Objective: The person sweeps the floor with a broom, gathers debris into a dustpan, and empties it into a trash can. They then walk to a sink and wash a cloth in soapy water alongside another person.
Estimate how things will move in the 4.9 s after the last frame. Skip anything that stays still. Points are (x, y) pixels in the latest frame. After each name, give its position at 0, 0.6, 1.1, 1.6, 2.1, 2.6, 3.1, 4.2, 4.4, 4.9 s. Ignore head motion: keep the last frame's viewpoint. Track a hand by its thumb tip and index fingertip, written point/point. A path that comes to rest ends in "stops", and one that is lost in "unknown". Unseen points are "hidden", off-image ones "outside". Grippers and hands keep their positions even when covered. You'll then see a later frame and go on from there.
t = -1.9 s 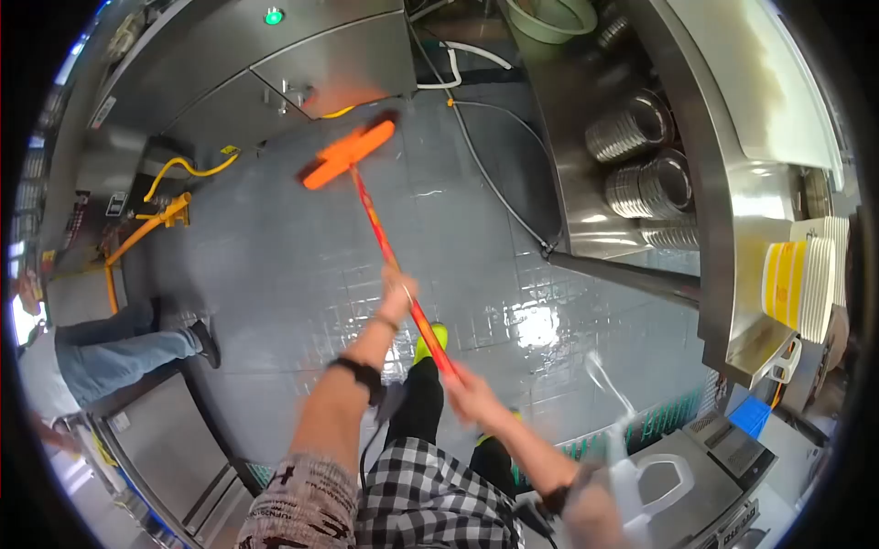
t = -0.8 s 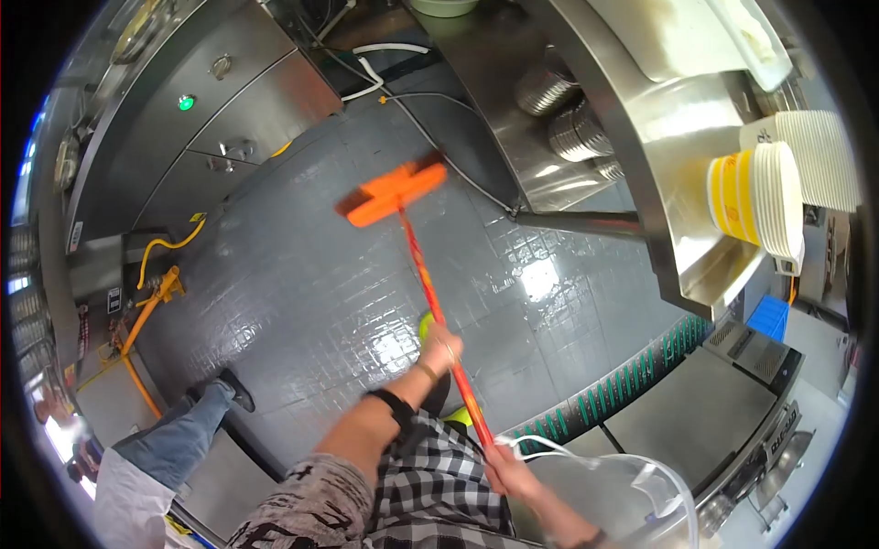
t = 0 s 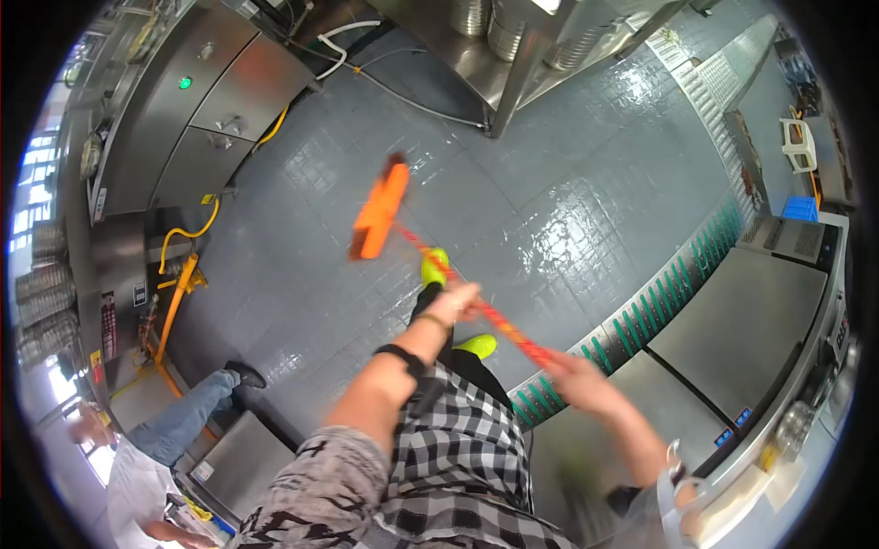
orange broom with red handle: (426, 253) (542, 348) (580, 323) (575, 315) (720, 179) (750, 176) (750, 134) (757, 77) (757, 69) (735, 20)
left hand: (476, 284)/(474, 292) (513, 432)/(504, 431) (340, 364)/(338, 355) (376, 352)/(373, 347) (485, 226)/(481, 226) (628, 162)/(619, 163) (754, 174)/(752, 180) (766, 111)/(769, 112) (764, 102)/(765, 102) (736, 44)/(736, 42)
right hand: (544, 363)/(538, 352) (483, 535)/(495, 520) (513, 437)/(519, 425) (512, 461)/(518, 440) (712, 282)/(705, 274) (758, 250)/(752, 245) (780, 203)/(771, 201) (794, 125)/(787, 124) (793, 112)/(786, 109) (777, 51)/(770, 48)

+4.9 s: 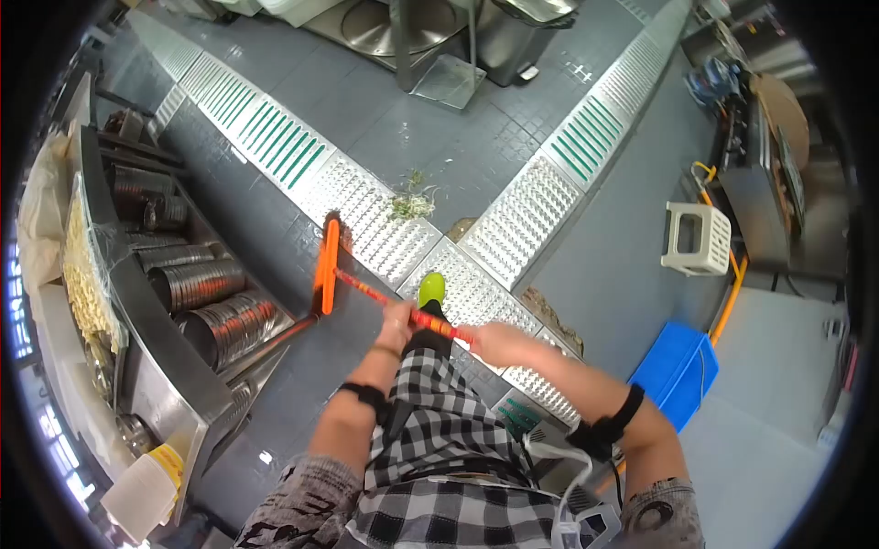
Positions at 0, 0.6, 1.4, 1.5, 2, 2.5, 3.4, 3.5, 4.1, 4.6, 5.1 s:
orange broom with red handle: (371, 292) (496, 108) (562, 103) (529, 112) (532, 156) (621, 116) (594, 106) (583, 124) (583, 110) (563, 141) (567, 128)
long-handled metal dustpan: (449, 80) (449, 80) (449, 80) (449, 80) (449, 80) (449, 80) (455, 107) (451, 119) (411, 137) (433, 126) (462, 132)
pile of vegetable scraps: (411, 205) (464, 169) (493, 155) (493, 155) (493, 155) (493, 155) (493, 155) (493, 155) (493, 155) (493, 155) (509, 146)
left hand: (414, 303)/(411, 305) (545, 132)/(545, 136) (595, 131)/(595, 136) (552, 140)/(547, 143) (567, 204)/(560, 208) (519, 55)/(503, 57) outside outside (441, 60)/(429, 57) (491, 62)/(479, 59) (514, 67)/(507, 62)
right hand: (476, 349)/(464, 332) (639, 115)/(615, 103) (696, 121)/(672, 104) (651, 137)/(632, 122) (638, 230)/(629, 216) (659, 205)/(654, 206) (600, 153)/(609, 143) (599, 182)/(607, 169) (583, 139)/(589, 133) (561, 190)/(566, 193) (554, 170)/(554, 180)

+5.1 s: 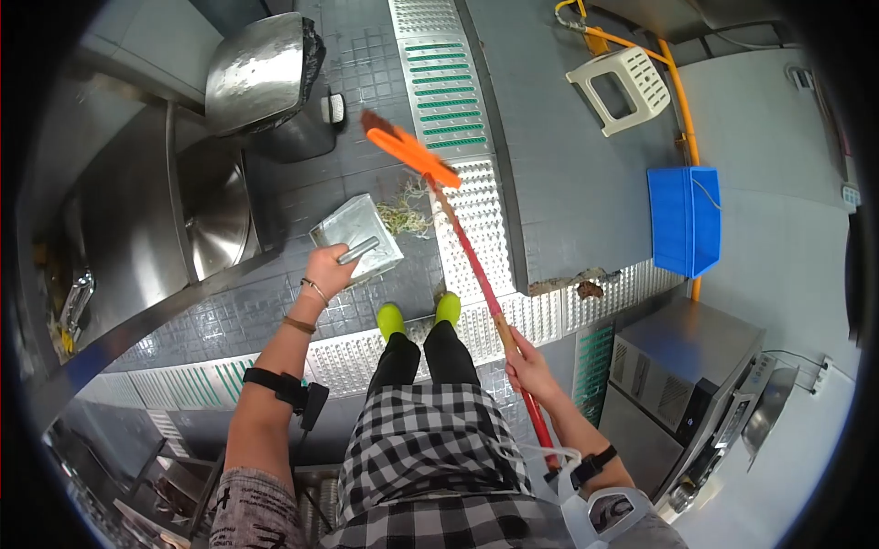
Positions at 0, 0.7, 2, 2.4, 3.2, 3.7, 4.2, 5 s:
orange broom with red handle: (466, 247) (464, 248) (450, 280) (496, 282) (475, 265) (460, 253) (484, 225) (416, 289)
long-handled metal dustpan: (356, 240) (358, 241) (358, 241) (358, 242) (360, 244) (361, 243) (343, 251) (337, 259)
pile of vegetable scraps: (405, 217) (403, 216) (377, 232) (377, 230) (373, 234) (373, 234) (373, 234) (344, 252)
left hand: (357, 259)/(345, 263) (354, 255)/(345, 258) (356, 257)/(344, 263) (357, 258)/(348, 261) (364, 256)/(347, 267) (356, 260)/(351, 255) (324, 288)/(320, 286) (294, 280)/(291, 278)
right hand: (508, 353)/(508, 333) (477, 324)/(483, 304) (470, 364)/(477, 336) (500, 383)/(509, 354) (497, 335)/(500, 305) (456, 278)/(457, 274) (495, 281)/(503, 261) (472, 355)/(469, 327)

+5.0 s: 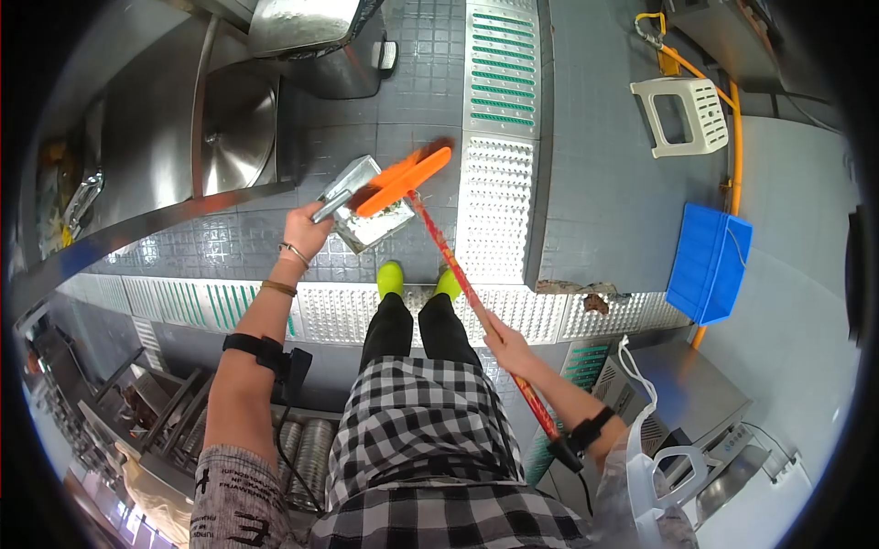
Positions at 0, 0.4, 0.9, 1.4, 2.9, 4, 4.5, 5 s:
orange broom with red handle: (448, 257) (529, 213) (480, 273) (484, 282) (433, 207) (344, 354) (395, 226) (365, 337)
long-handled metal dustpan: (364, 207) (366, 206) (375, 214) (360, 223) (308, 330) (314, 336) stops
pile of vegetable scraps: (380, 202) (387, 202) (388, 230) (365, 240) (326, 339) (330, 338) (327, 346) (326, 345)
left hand: (329, 217)/(326, 214) (340, 216)/(337, 214) (358, 226)/(354, 226) (356, 240)/(350, 243) (279, 359)/(278, 364) (295, 370)/(295, 377) (314, 368)/(313, 372) (317, 365)/(317, 367)
right hand: (487, 337)/(491, 309) (525, 305)/(538, 275) (505, 380)/(513, 353) (497, 375)/(506, 344) (505, 288)/(503, 259) (413, 383)/(407, 361) (442, 278)/(440, 257) (457, 400)/(452, 380)

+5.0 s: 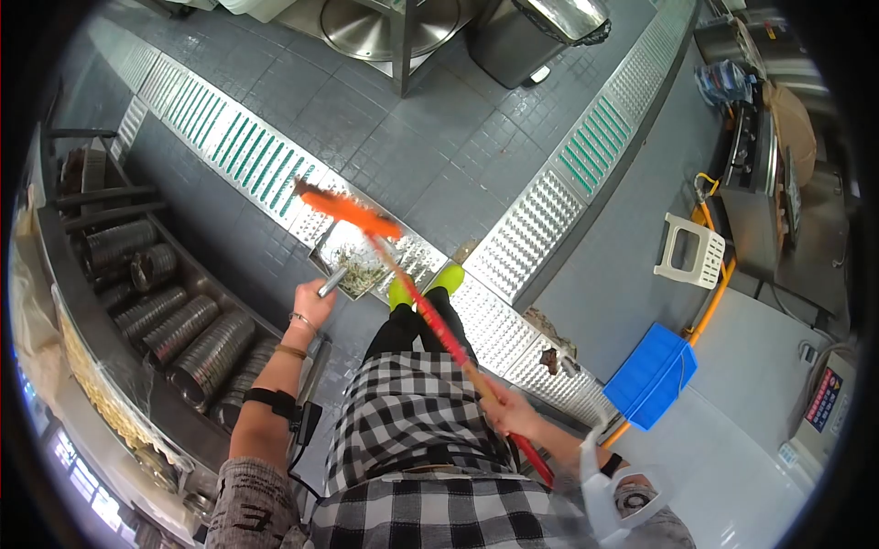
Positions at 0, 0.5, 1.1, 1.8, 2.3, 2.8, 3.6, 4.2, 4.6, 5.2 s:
orange broom with red handle: (412, 292) (478, 265) (410, 272) (415, 283) (409, 315) (669, 254) (704, 41) outside stops
long-handled metal dustpan: (354, 257) (360, 254) (355, 253) (332, 278) (318, 295) (395, 223) (529, 58) (577, 26) (608, 34) (607, 35)
steel trash can lid: (566, 15) (566, 15) (566, 15) (566, 15) (566, 15) (566, 15) (566, 15) (566, 15) (566, 15) outside
pile of vegetable scraps: (360, 274) (365, 276) (361, 274) (334, 296) (319, 317) (414, 242) (553, 73) (591, 35) (622, 43) (624, 45)
left hand: (333, 289)/(330, 290) (338, 284)/(332, 288) (339, 283)/(336, 284) (312, 313)/(306, 319) (288, 328)/(282, 333) (289, 274)/(292, 289) (462, 81)/(462, 91) (668, 86)/(673, 98) (712, 100)/(718, 111) (712, 132)/(720, 142)
right hand: (484, 406)/(478, 382) (492, 337)/(496, 316) (451, 366)/(452, 342) (460, 383)/(460, 355) (464, 418)/(461, 392) (671, 286)/(667, 279) (714, 34)/(714, 32) outside outside outside/(596, 2)

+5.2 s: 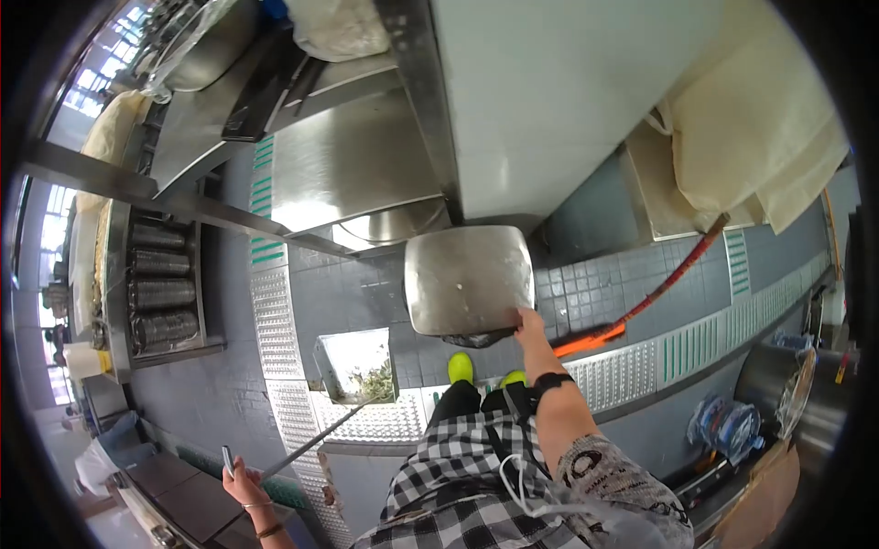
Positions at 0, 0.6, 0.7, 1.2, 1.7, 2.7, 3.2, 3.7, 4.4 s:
long-handled metal dustpan: (356, 368) (295, 404) (294, 417) (428, 467) outside (462, 297) (468, 278) (466, 274) (473, 280)
steel trash can lid: (468, 280) (462, 245) (448, 229) (454, 221) (454, 216) (454, 207) stops
pile of vegetable scraps: (372, 384) (316, 418) (319, 435) (451, 484) outside (452, 299) (469, 298) (465, 295) hidden
left hand: (236, 458)/(239, 467) (167, 507)/(179, 508) (146, 538)/(157, 528) outside (524, 512)/(499, 451) (521, 473)/(520, 465) (509, 468)/(508, 463) (505, 464)/(500, 452) (515, 453)/(511, 441)
right hand: (518, 307)/(520, 308) (548, 239)/(546, 239) (539, 219)/(538, 212) (523, 217)/(535, 204) outside/(507, 258) (614, 503)/(606, 503) (572, 491)/(561, 496) (554, 480)/(545, 484) (562, 465)/(554, 471)

